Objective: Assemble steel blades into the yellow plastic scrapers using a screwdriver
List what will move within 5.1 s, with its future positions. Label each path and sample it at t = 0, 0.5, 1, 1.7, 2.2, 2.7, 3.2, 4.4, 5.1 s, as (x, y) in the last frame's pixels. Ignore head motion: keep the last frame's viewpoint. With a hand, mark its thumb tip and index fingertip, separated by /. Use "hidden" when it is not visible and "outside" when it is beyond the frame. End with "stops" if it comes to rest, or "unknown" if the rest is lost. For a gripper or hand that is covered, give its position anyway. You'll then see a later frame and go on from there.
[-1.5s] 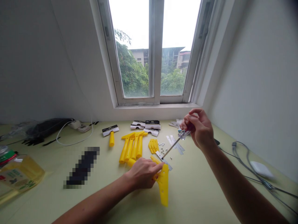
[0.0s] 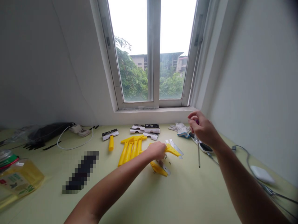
purple-handled screwdriver: (197, 142) (203, 141) (204, 150) (204, 162) stops
yellow scraper handle: (159, 150) (142, 156) (138, 188) (141, 183) (143, 181) (144, 188) stops
left hand: (165, 155)/(164, 153) (153, 160)/(149, 160) (144, 197)/(144, 192) (145, 186)/(148, 185) (148, 186)/(149, 187) (150, 193)/(148, 192) (150, 197)/(148, 195) stops
right hand: (189, 119)/(189, 119) (206, 125)/(204, 121) unknown

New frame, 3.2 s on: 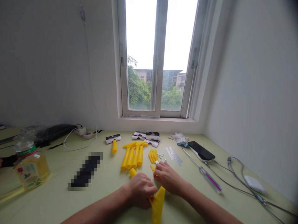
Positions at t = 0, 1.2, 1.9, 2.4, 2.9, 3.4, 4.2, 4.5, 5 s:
steel blade: (163, 168) (163, 168) (163, 168) (163, 168) (163, 168) (170, 173) (177, 180) stops
right hand: (156, 175)/(156, 178) (163, 155)/(158, 157) (163, 157)/(159, 160) (170, 157)/(163, 159) (170, 156)/(167, 158) (169, 172)/(169, 172) (181, 181)/(177, 178) (182, 181)/(175, 174) (180, 180)/(176, 176)

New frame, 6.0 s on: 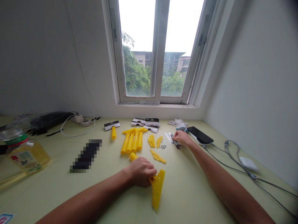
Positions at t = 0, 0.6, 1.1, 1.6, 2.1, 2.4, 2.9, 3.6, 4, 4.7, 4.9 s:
yellow scraper handle: (146, 173) (146, 173) (146, 173) (146, 173) (146, 172) (146, 171) (146, 172) (146, 172) (146, 173) (131, 142) (127, 140)
yellow plastic clamp plate: (157, 157) (157, 157) (157, 157) (157, 157) (157, 157) (158, 157) (157, 148) (152, 141) stops
spare yellow clamp plates: (159, 142) (158, 141) (155, 141) (152, 139) (152, 140) (151, 140) (151, 140) hidden hidden hidden hidden
left hand: (151, 177)/(149, 176) (151, 178)/(150, 176) (151, 178)/(149, 176) (151, 178)/(150, 176) (152, 178)/(150, 176) (151, 179)/(150, 176) (151, 180)/(150, 176) (152, 179)/(150, 176) (151, 179)/(149, 176) (139, 140)/(139, 139) (134, 133)/(130, 136)
right hand: (173, 139)/(174, 138) (160, 139)/(157, 138) (156, 148)/(154, 137) (154, 146)/(149, 134) (154, 143)/(149, 133) (154, 153)/(155, 149) (160, 147)/(156, 148) (156, 140)/(153, 143) (156, 142)/(150, 138) (163, 138)/(160, 137) (167, 144)/(165, 145)

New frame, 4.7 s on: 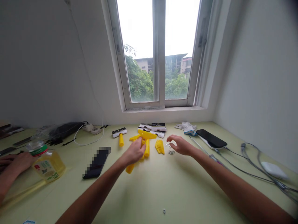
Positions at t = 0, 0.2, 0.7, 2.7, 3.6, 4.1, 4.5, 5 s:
yellow scraper handle: (138, 149) (134, 146) (134, 147) stops
yellow scraper with blade: (121, 139) (121, 139) (121, 139) (121, 139) (118, 139) (139, 142) (159, 141) (157, 144)
black and white cardboard sleeve: (120, 132) (120, 132) (120, 132) (120, 132) (118, 132) (142, 130) (157, 131) (157, 130)
small metal nut: (164, 212) (164, 212) hidden (169, 145) hidden hidden hidden hidden
left hand: (146, 146)/(145, 146) (140, 140)/(137, 142) (140, 140)/(135, 142) (130, 176)/(137, 173) (122, 139)/(118, 136) (142, 142)/(139, 140) (161, 140)/(156, 138) (152, 130)/(153, 133)
right hand: (170, 144)/(167, 143) (175, 150)/(172, 151) (165, 210)/(165, 210) (172, 145)/(170, 146) (180, 156)/(182, 161) (154, 127)/(153, 128) (159, 129)/(161, 126) (160, 127)/(163, 127)

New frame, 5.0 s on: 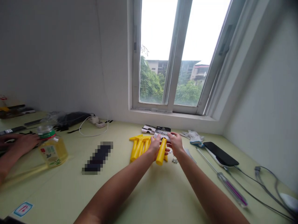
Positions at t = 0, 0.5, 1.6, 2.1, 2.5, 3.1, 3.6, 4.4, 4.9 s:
yellow scraper with blade: (162, 149) (157, 151) (158, 154) (160, 154) (170, 156) (170, 160) (167, 163) (169, 153) (178, 135)
black and white cardboard sleeve: (162, 135) (164, 138) (166, 142) (168, 141) (170, 140) (168, 142) (171, 146) (173, 150) (169, 155)
left hand: (159, 134)/(158, 137) (159, 138)/(159, 139) (161, 140)/(158, 135) (165, 140)/(162, 141) (170, 143)/(169, 144) (170, 143)/(169, 144) (172, 146)/(170, 147) (170, 142)/(172, 148) (170, 155)/(161, 156)
right hand: (167, 133)/(170, 133) (171, 132)/(169, 134) (173, 138)/(176, 142) (174, 138)/(178, 143) (176, 137)/(180, 141) (174, 133)/(174, 133) (174, 140)/(176, 142) (177, 133)/(179, 135) (191, 119)/(192, 120)

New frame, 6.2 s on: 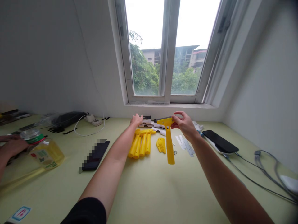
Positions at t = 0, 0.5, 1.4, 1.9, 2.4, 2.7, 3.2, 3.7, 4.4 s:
purple-handled screwdriver: hidden hidden (216, 133) (188, 135) (194, 140) (184, 142) (181, 143) (180, 144) (181, 146)
yellow scraper with blade: (169, 140) (154, 154) (149, 168) (155, 173) (151, 184) stops
left hand: (142, 115)/(139, 115) (153, 147)/(159, 151) (153, 173)/(155, 165) (165, 174)/(164, 169) (169, 173)/(169, 177) (169, 175)/(165, 179) (169, 174)/(164, 179) (169, 174)/(163, 182) (170, 177)/(164, 184)
right hand: (170, 116)/(173, 114) (164, 122)/(164, 123) (227, 123)/(227, 117) (200, 108)/(195, 119) (215, 110)/(205, 125) (197, 115)/(192, 129) (196, 117)/(191, 130) (194, 118)/(189, 131) (188, 133)/(189, 142)

